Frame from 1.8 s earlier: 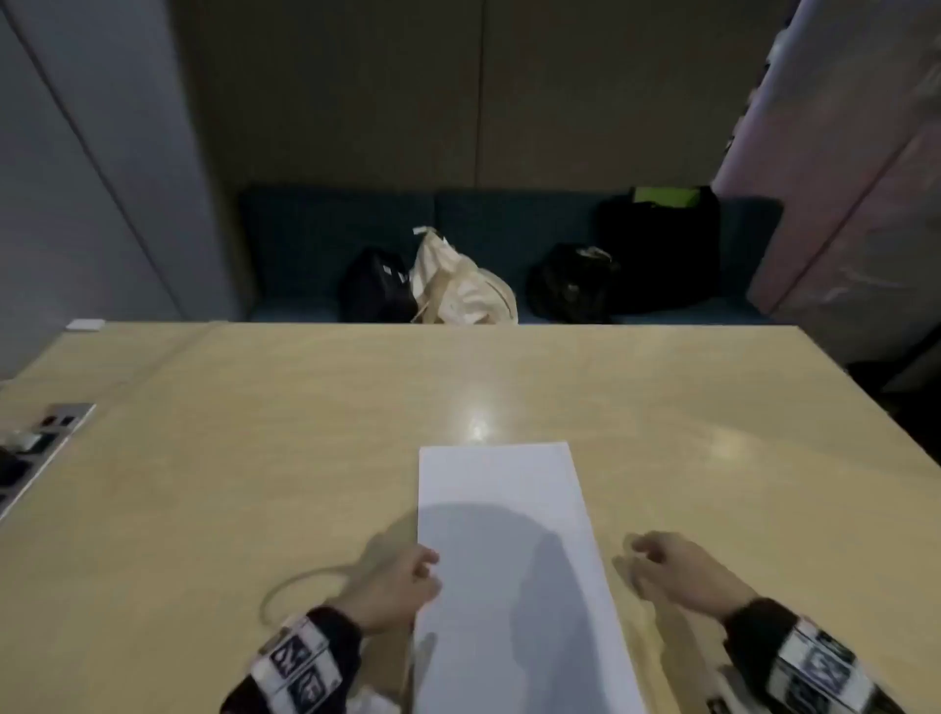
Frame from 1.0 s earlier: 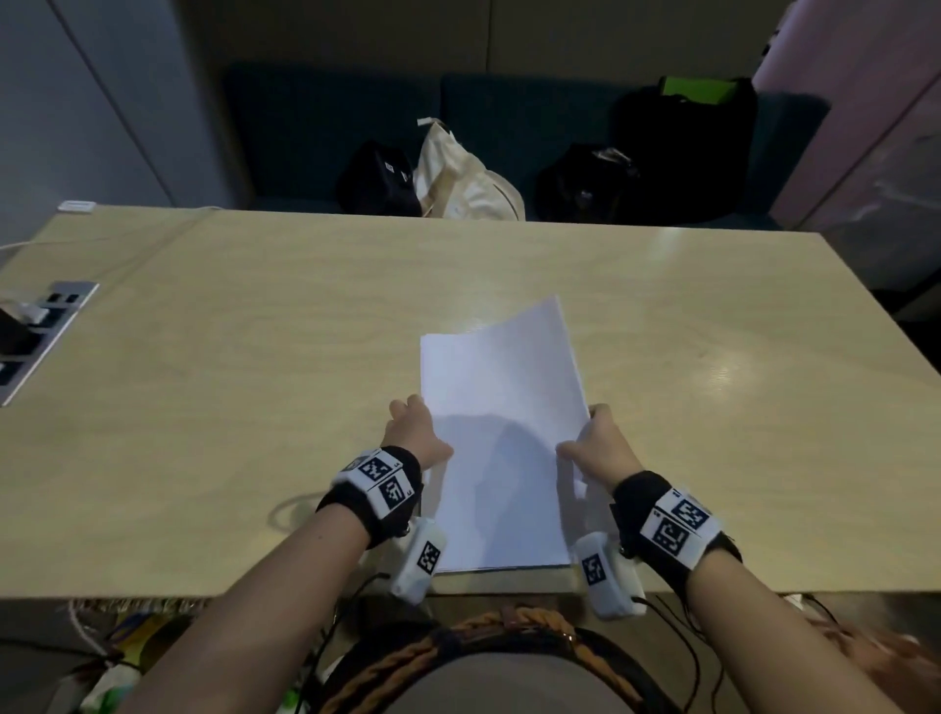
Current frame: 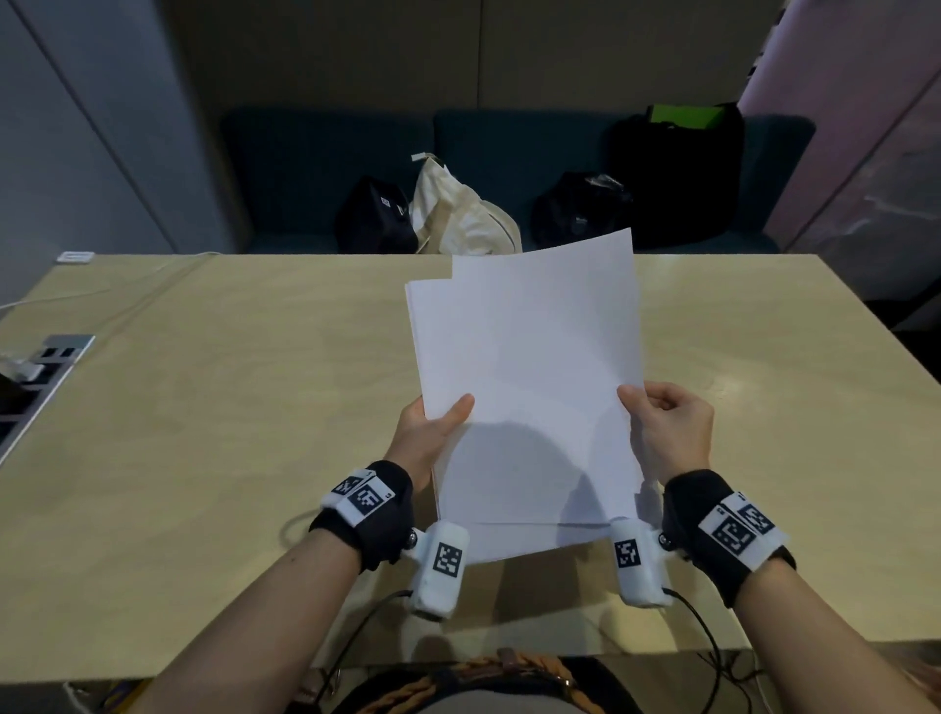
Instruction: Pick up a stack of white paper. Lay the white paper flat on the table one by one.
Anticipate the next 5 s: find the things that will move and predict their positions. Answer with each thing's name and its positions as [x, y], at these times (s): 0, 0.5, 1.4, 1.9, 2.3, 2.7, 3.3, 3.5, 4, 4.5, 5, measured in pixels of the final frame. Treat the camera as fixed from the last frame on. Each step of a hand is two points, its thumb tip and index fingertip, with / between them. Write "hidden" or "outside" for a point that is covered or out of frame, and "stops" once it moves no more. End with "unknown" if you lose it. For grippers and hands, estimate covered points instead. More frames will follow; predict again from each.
stack of white paper: [515, 412] [592, 382] [644, 358] [647, 367] [647, 366] [654, 366] [657, 369] [664, 367] [684, 383] [700, 397] [658, 413]
white paper sheet: [547, 383] [699, 355] [789, 357] [811, 320] stops
white paper sheet: hidden hidden hidden hidden hidden hidden hidden hidden [684, 380] [695, 393] [830, 467]
left hand: [472, 396]/[470, 395] [538, 376]/[531, 369] [604, 356]/[590, 351] [607, 359]/[589, 352] [608, 360]/[592, 353] [613, 359]/[597, 351] [615, 361]/[600, 354] [620, 360]/[607, 352] [633, 369]/[623, 360] [639, 381]/[631, 373] [619, 399]/[605, 391]
right hand: [623, 385]/[629, 384] [786, 348]/[781, 370] [756, 412]/[751, 390] [783, 363]/[778, 349] [784, 355]/[779, 346] [781, 354]/[778, 343] [783, 350]/[782, 338] [779, 332]/[773, 333] [742, 360]/[769, 352] [772, 369]/[770, 372] [922, 444]/[913, 454]

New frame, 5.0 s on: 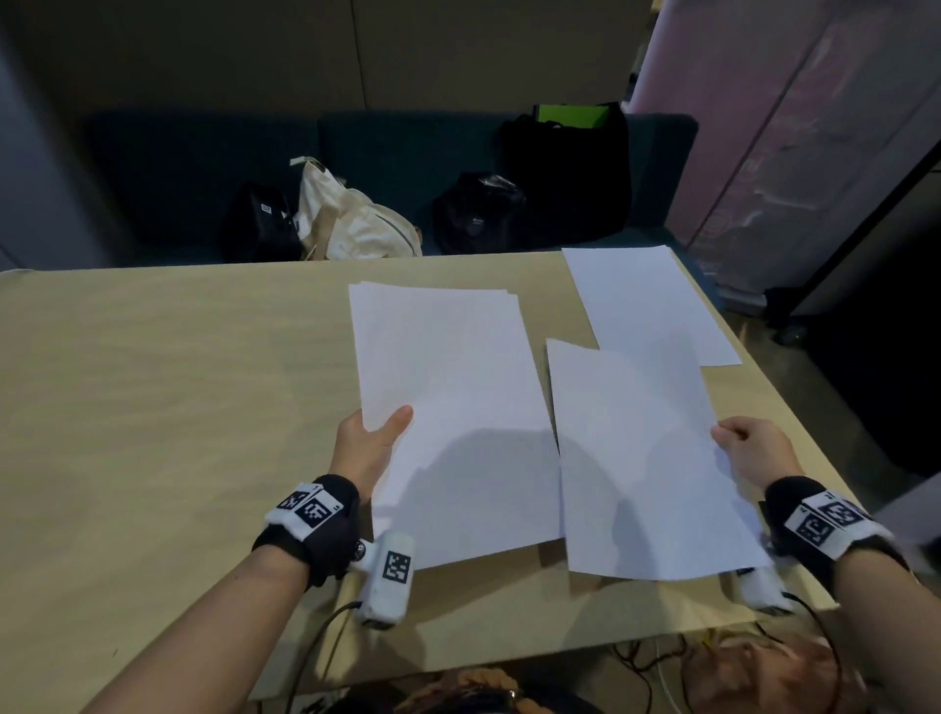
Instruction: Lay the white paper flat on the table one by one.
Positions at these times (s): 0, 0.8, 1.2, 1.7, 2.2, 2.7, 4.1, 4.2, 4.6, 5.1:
stack of white paper: [456, 418] [466, 435] [474, 434] [490, 439] [509, 447] [518, 446] [496, 430] [494, 429] [465, 417] [376, 391]
white paper sheet: [647, 459] [651, 471] [662, 488] [716, 489] [734, 486] [734, 485] [756, 471] stops
white paper sheet: hidden hidden hidden hidden hidden hidden [504, 426] [504, 420] [495, 396] [515, 338]
left hand: [407, 407]/[404, 398] [416, 426]/[411, 416] [428, 425]/[422, 414] [442, 429]/[435, 417] [461, 434]/[455, 420] [471, 430]/[465, 416] [446, 414]/[438, 407] [443, 412]/[435, 404] [415, 401]/[408, 395] [327, 390]/[321, 390]
right hand: [719, 431]/[717, 441] [655, 495]/[658, 451] [706, 530]/[675, 468] [700, 527]/[723, 479] [698, 515]/[737, 462] [705, 516]/[739, 459] [582, 431]/[601, 421] [579, 422]/[595, 421] [578, 383]/[590, 385] [588, 351]/[586, 348]

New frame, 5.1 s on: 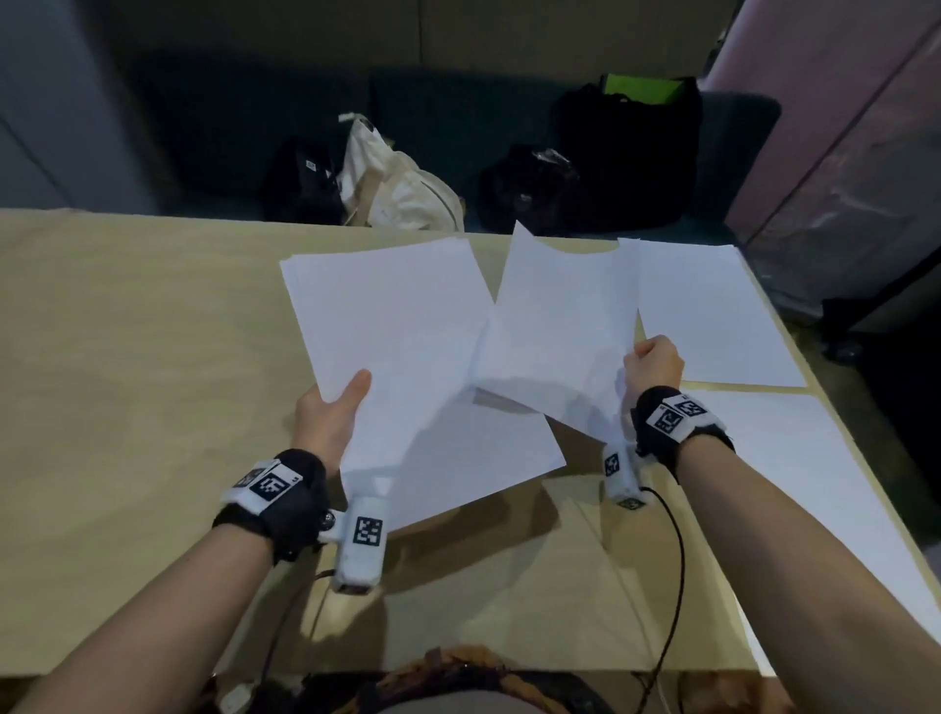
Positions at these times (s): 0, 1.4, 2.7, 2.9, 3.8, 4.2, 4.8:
stack of white paper: [415, 375] [398, 359] [402, 364] [403, 365] [402, 365] [419, 380] [359, 408]
white paper sheet: [562, 333] [561, 300] stops
white paper sheet: hidden hidden hidden hidden hidden [438, 373] [502, 442]
left hand: [365, 370]/[358, 368] [354, 355]/[354, 355] [356, 359]/[355, 354] [359, 359]/[354, 353] [356, 363]/[354, 357] [371, 386]/[377, 373] [315, 409]/[315, 402]
right hand: [640, 356]/[638, 352] [526, 362]/[524, 337] [525, 362]/[524, 337] [524, 362]/[524, 338] [492, 334]/[490, 349] [507, 357]/[522, 358] [591, 429]/[584, 450]

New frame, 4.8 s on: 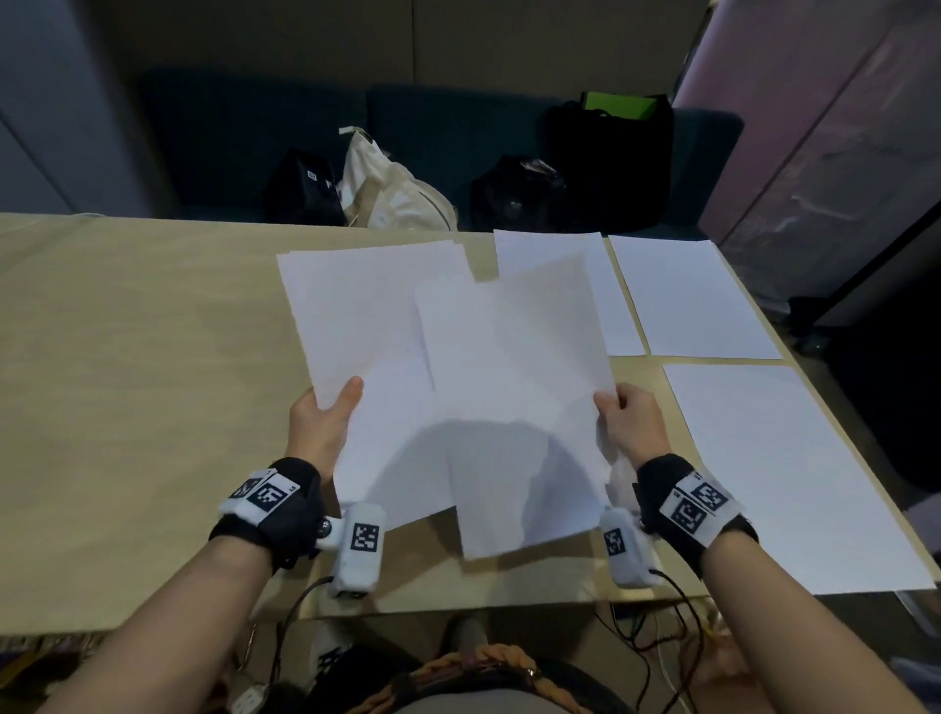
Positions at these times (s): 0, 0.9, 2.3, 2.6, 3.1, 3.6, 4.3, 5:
stack of white paper: [394, 380] [373, 373] [413, 387] [413, 388] [415, 391] [412, 389] [382, 362] [306, 342]
white paper sheet: [522, 409] [588, 483] [604, 471] [608, 470] [606, 471] [605, 469] [633, 465] [633, 465]
left hand: [358, 379]/[353, 376] [329, 379]/[327, 378] [370, 387]/[367, 385] [370, 389]/[367, 387] [373, 392]/[369, 389] [368, 388]/[367, 386] [330, 356]/[332, 354] [257, 345]/[259, 336]
right hand: [602, 393]/[597, 411] [655, 482]/[646, 464] [599, 491]/[638, 450] [602, 490]/[641, 451] [599, 493]/[638, 452] [597, 489]/[640, 448] [463, 387]/[480, 381] [435, 316]/[433, 329]

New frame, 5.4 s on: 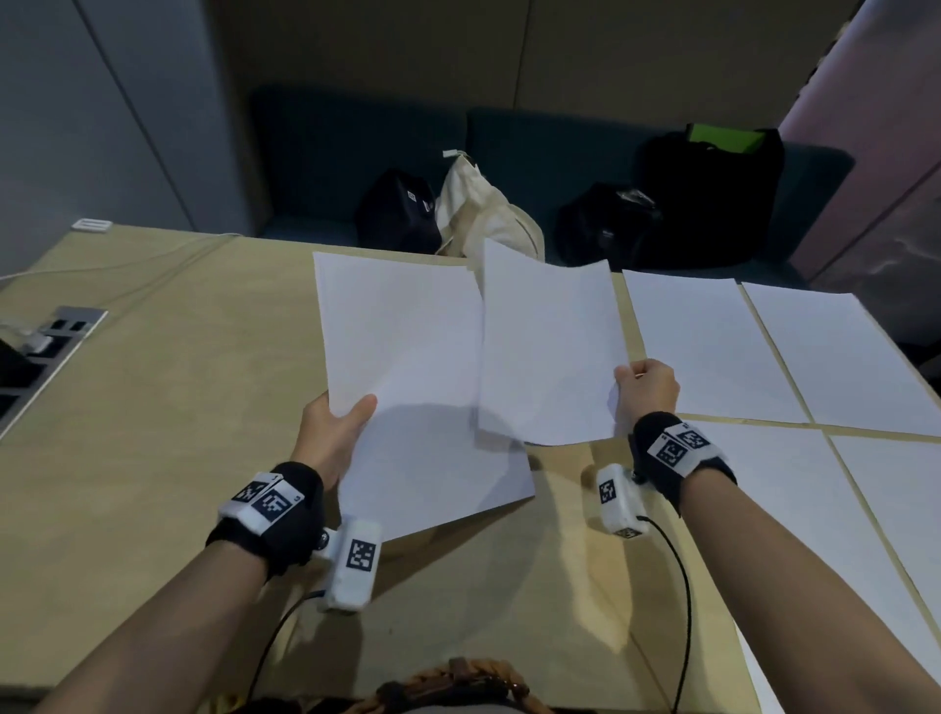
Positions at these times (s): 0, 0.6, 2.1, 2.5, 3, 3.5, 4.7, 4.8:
stack of white paper: [421, 392] [414, 386] [424, 397] [423, 396] [425, 396] [427, 397] [404, 411] [406, 413]
white paper sheet: [551, 350] [557, 339] [571, 334] [571, 333] [571, 334] [571, 332] [578, 344] [578, 344]
white paper sheet: hidden hidden hidden hidden hidden hidden [542, 463] [563, 500]
left hand: [372, 396]/[369, 387] [365, 394]/[365, 388] [375, 400]/[373, 393] [375, 399]/[375, 392] [377, 397]/[379, 390] [380, 398]/[381, 391] [376, 419]/[372, 406] [367, 421]/[361, 407]
right hand: [625, 367]/[621, 373] [549, 395]/[549, 376] [547, 393]/[546, 379] [546, 393]/[545, 378] [546, 391]/[544, 384] [543, 381]/[547, 367] [642, 438]/[641, 449] [661, 469]/[659, 480]

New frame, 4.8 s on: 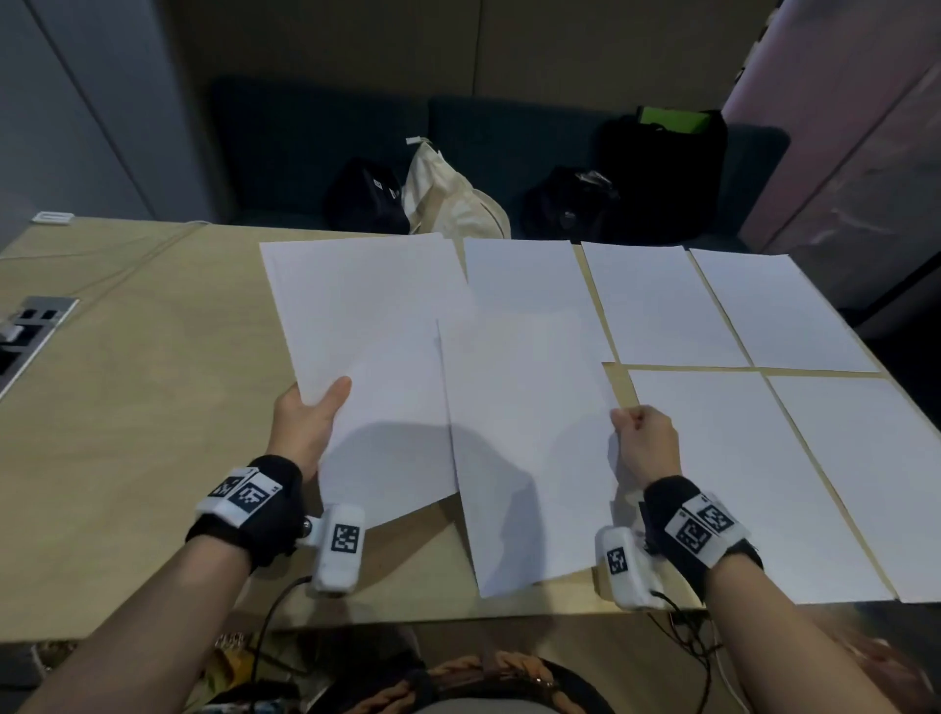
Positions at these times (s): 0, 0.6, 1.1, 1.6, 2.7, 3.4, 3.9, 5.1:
stack of white paper: [382, 371] [344, 398] [368, 403] [379, 404] [379, 403] [389, 391] [377, 357] [235, 344]
white paper sheet: [532, 445] [567, 477] [562, 477] [570, 471] [571, 477] stops
left hand: [346, 378]/[339, 369] [301, 414]/[295, 405] [328, 417]/[323, 411] [340, 416]/[334, 409] [342, 415]/[338, 409] [350, 402]/[344, 393] [326, 366]/[321, 357] [172, 368]/[177, 361]
right hand: [617, 409]/[616, 419] [658, 467]/[643, 457] [568, 488]/[572, 449] [547, 509]/[560, 452] [548, 518]/[561, 457] [549, 438]/[555, 419] [485, 366]/[493, 360] [451, 306]/[438, 316]

